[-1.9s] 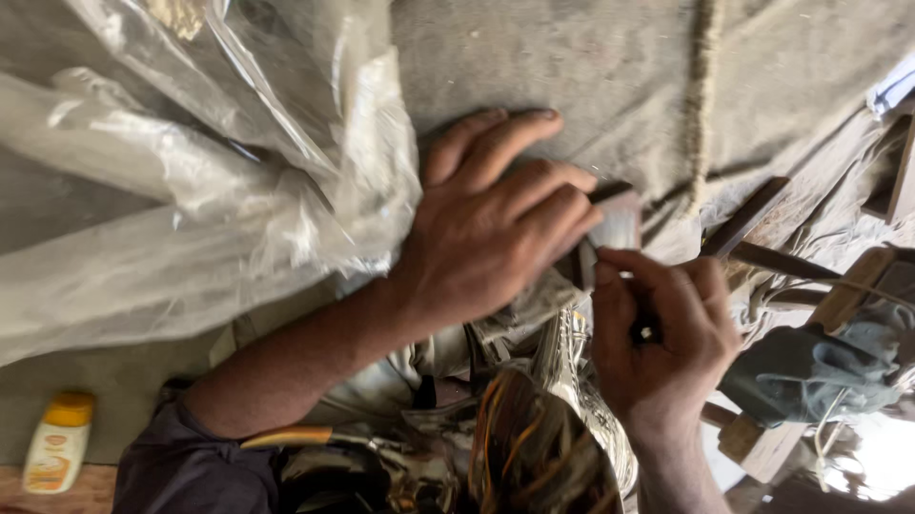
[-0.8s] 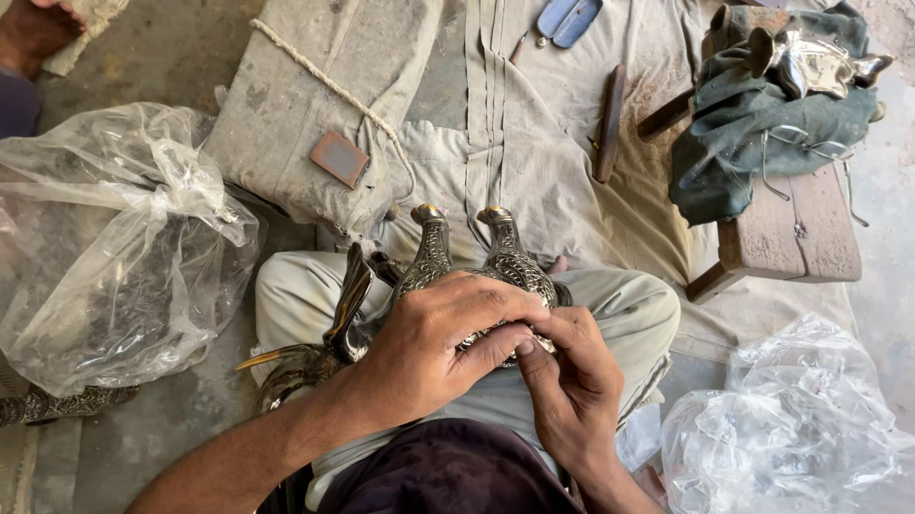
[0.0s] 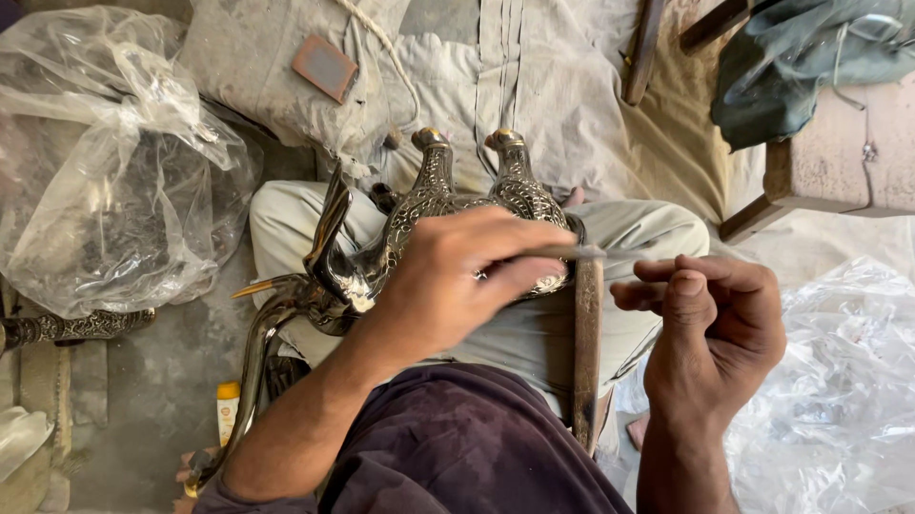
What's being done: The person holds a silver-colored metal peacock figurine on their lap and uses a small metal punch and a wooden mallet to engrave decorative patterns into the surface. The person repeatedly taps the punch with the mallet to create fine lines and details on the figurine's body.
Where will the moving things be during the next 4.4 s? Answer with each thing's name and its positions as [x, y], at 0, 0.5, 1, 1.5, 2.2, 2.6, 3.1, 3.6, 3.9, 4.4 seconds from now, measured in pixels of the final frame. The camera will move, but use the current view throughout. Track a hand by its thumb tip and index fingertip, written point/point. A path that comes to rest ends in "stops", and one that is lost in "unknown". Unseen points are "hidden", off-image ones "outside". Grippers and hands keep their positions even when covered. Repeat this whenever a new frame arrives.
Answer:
small metal punch: [560, 253] [392, 262] [370, 282] [399, 263] [603, 173] [590, 225] [599, 245] stops
flat wooden mallet stick: [588, 350] [600, 351] [530, 313] [563, 309] [685, 293] [672, 320] [645, 304] [692, 305] [710, 338] [664, 300]
engraved silver animal figurine: [429, 228] [429, 228] [429, 228] [429, 228] [456, 220] [480, 201] [483, 186] stops
left hand: [556, 277]/[563, 244] [396, 279]/[402, 261] [425, 311]/[414, 272] [442, 300]/[420, 260] [612, 201]/[604, 171] [578, 251]/[593, 213] [575, 253]/[611, 227] [581, 249]/[595, 233] stops
right hand: [689, 278]/[684, 275] [563, 389]/[626, 343] [590, 344]/[558, 282] [614, 349]/[591, 285] [644, 345]/[685, 325] [626, 365]/[660, 344] [653, 344]/[673, 305] [674, 362]/[715, 320] [669, 342]/[734, 310] [667, 353]/[707, 322]

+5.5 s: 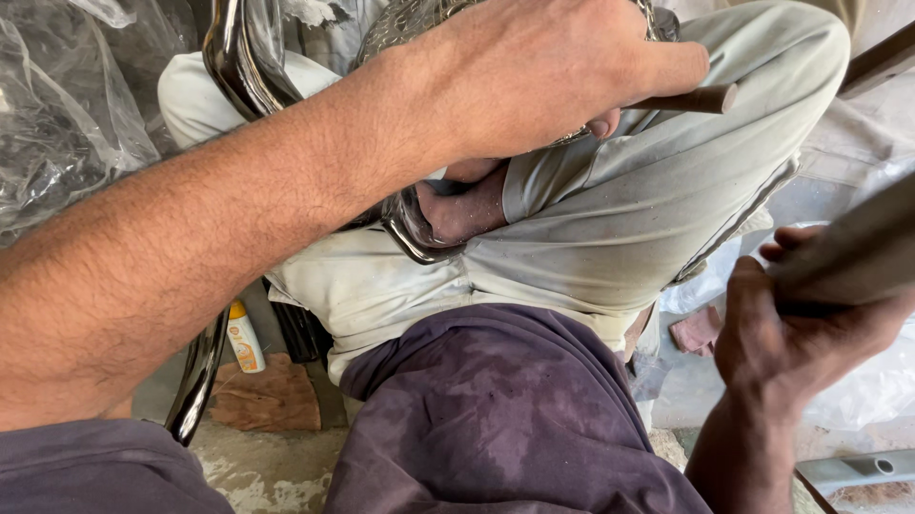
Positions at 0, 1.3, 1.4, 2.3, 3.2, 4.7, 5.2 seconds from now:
small metal punch: [675, 100] [656, 51] [654, 57] [667, 60] [669, 72] [649, 44] [644, 69]
flat wooden mallet stick: [855, 250] outside [826, 107] [827, 113] outside [803, 191] outside
left hand: [638, 84]/[660, 75] [634, 107]/[665, 21] [630, 110]/[661, 29] [634, 120]/[659, 41] [639, 121]/[681, 41] [631, 105]/[641, 33] [619, 122]/[655, 36]
right hand: [767, 283]/[831, 226] [814, 212]/[840, 191] [852, 214]/[906, 129] [835, 210]/[896, 141] [802, 236]/[900, 187] [770, 270]/[834, 194] [809, 208]/[844, 149]

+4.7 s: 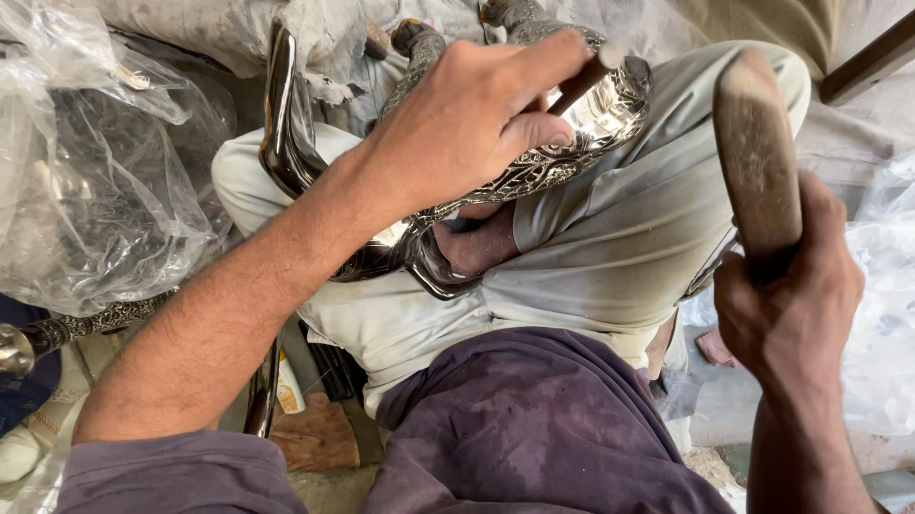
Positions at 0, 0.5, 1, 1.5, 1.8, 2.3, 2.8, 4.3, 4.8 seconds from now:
small metal punch: [579, 83] [582, 102] [591, 113] [597, 108] [603, 116] [606, 121] [620, 123] [580, 94] [586, 99]
flat wooden mallet stick: [761, 178] [871, 119] [755, 114] [897, 123] [790, 121] [822, 170] [826, 209] [749, 178] [829, 154]
left hand: [577, 132]/[570, 76] [572, 146]/[584, 76] [580, 154]/[589, 97] [582, 150]/[592, 98] [585, 153]/[608, 97] [583, 162]/[609, 101] [594, 155]/[624, 96] [575, 141]/[569, 84] [574, 143]/[575, 88]
right hand: [750, 254]/[787, 177] [765, 193]/[782, 137] [815, 172]/[840, 93] [778, 188]/[828, 128] [784, 205]/[864, 132] [780, 240]/[814, 175] [746, 282]/[779, 222] [723, 251]/[779, 180] [739, 189]/[760, 146]

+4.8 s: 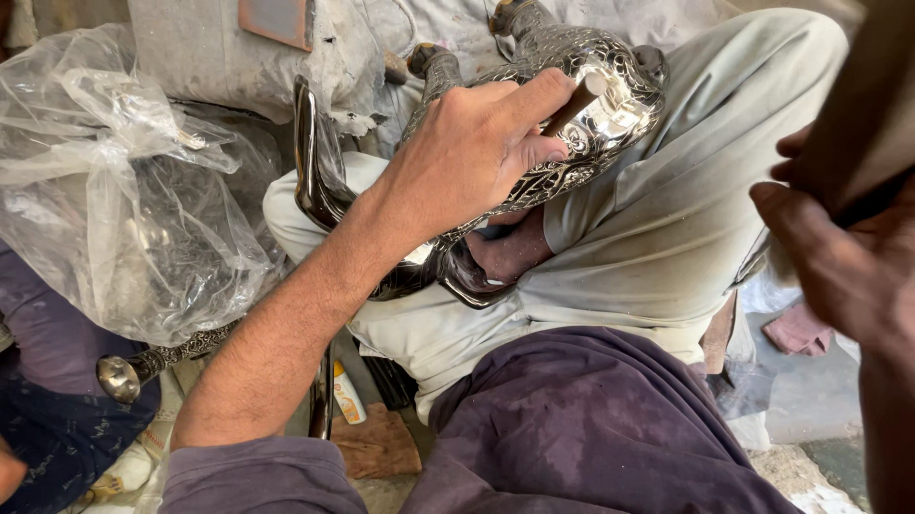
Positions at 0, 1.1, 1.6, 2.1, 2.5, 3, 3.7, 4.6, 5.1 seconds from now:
small metal punch: [572, 109] [582, 113] [590, 113] [593, 120] [600, 128] [612, 131] [554, 103] [563, 113] [567, 119]
flat wooden mallet stick: [862, 121] [888, 127] [862, 131] [751, 151] [793, 179] [806, 258] [728, 162] [722, 110] [784, 108]
left hand: [568, 152]/[559, 100] [574, 157]/[570, 111] [582, 156]/[580, 104] [572, 163]/[590, 100] [576, 162]/[591, 105] [575, 149]/[611, 111] [561, 154]/[538, 99] [560, 156]/[546, 109] [562, 162]/[555, 115]
right hand: [762, 172]/[780, 122] [776, 164]/[852, 91] [749, 213]/[801, 164] [784, 239]/[816, 156] [770, 252]/[809, 173] [753, 264]/[797, 214] [791, 231]/[801, 155] [786, 164]/[788, 102] [752, 187]/[810, 99]

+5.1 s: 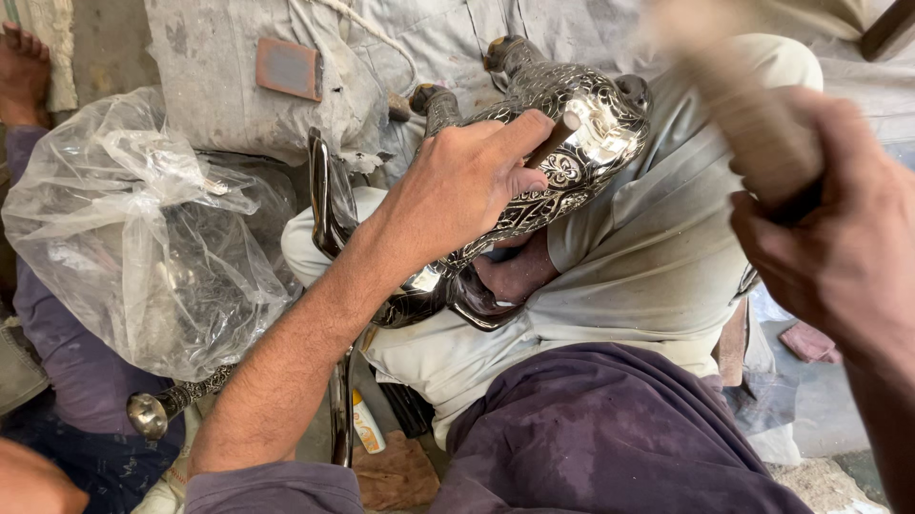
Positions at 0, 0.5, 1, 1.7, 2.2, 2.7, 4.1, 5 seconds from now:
small metal punch: [550, 143] [555, 142] [559, 145] [569, 140] [534, 138] [315, 137] [429, 219] hidden
flat wooden mallet stick: [751, 121] [814, 117] [709, 156] [801, 210] [688, 191] [615, 109] [591, 94] [475, 143]
left hand: [549, 182]/[539, 140] [547, 179]/[545, 135] [545, 185]/[543, 138] [550, 173]/[570, 114] [541, 169]/[539, 116] [342, 201]/[280, 128] [453, 214]/[432, 212] [473, 222]/[459, 224]
right hand: [731, 195]/[772, 112] [724, 213]/[796, 134] [758, 244]/[773, 157] [744, 233]/[764, 190] [739, 253]/[739, 187] [647, 115]/[625, 96] [668, 85]/[605, 27] [562, 84]/[444, 70]

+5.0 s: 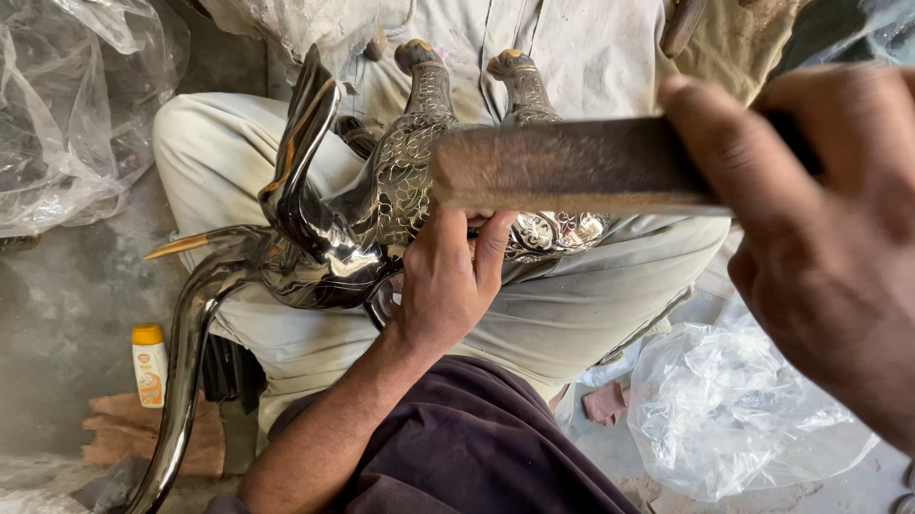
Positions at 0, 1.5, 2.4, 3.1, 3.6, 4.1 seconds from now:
small metal punch: hidden hidden [426, 197] [444, 156] [466, 150] [460, 149]
flat wooden mallet stick: [629, 167] [617, 145] [702, 185] [735, 197] [682, 181] [635, 79]
left hand: [512, 220]/[489, 211] [515, 219]/[492, 213] [469, 212]/[446, 196] [482, 180]/[450, 152] [498, 174]/[464, 146] [495, 175]/[464, 154]
right hand: [748, 179]/[701, 90] [762, 191]/[713, 76] [837, 226]/[823, 124] [801, 255]/[806, 176] [750, 207]/[742, 157] [742, 98]/[723, 16]

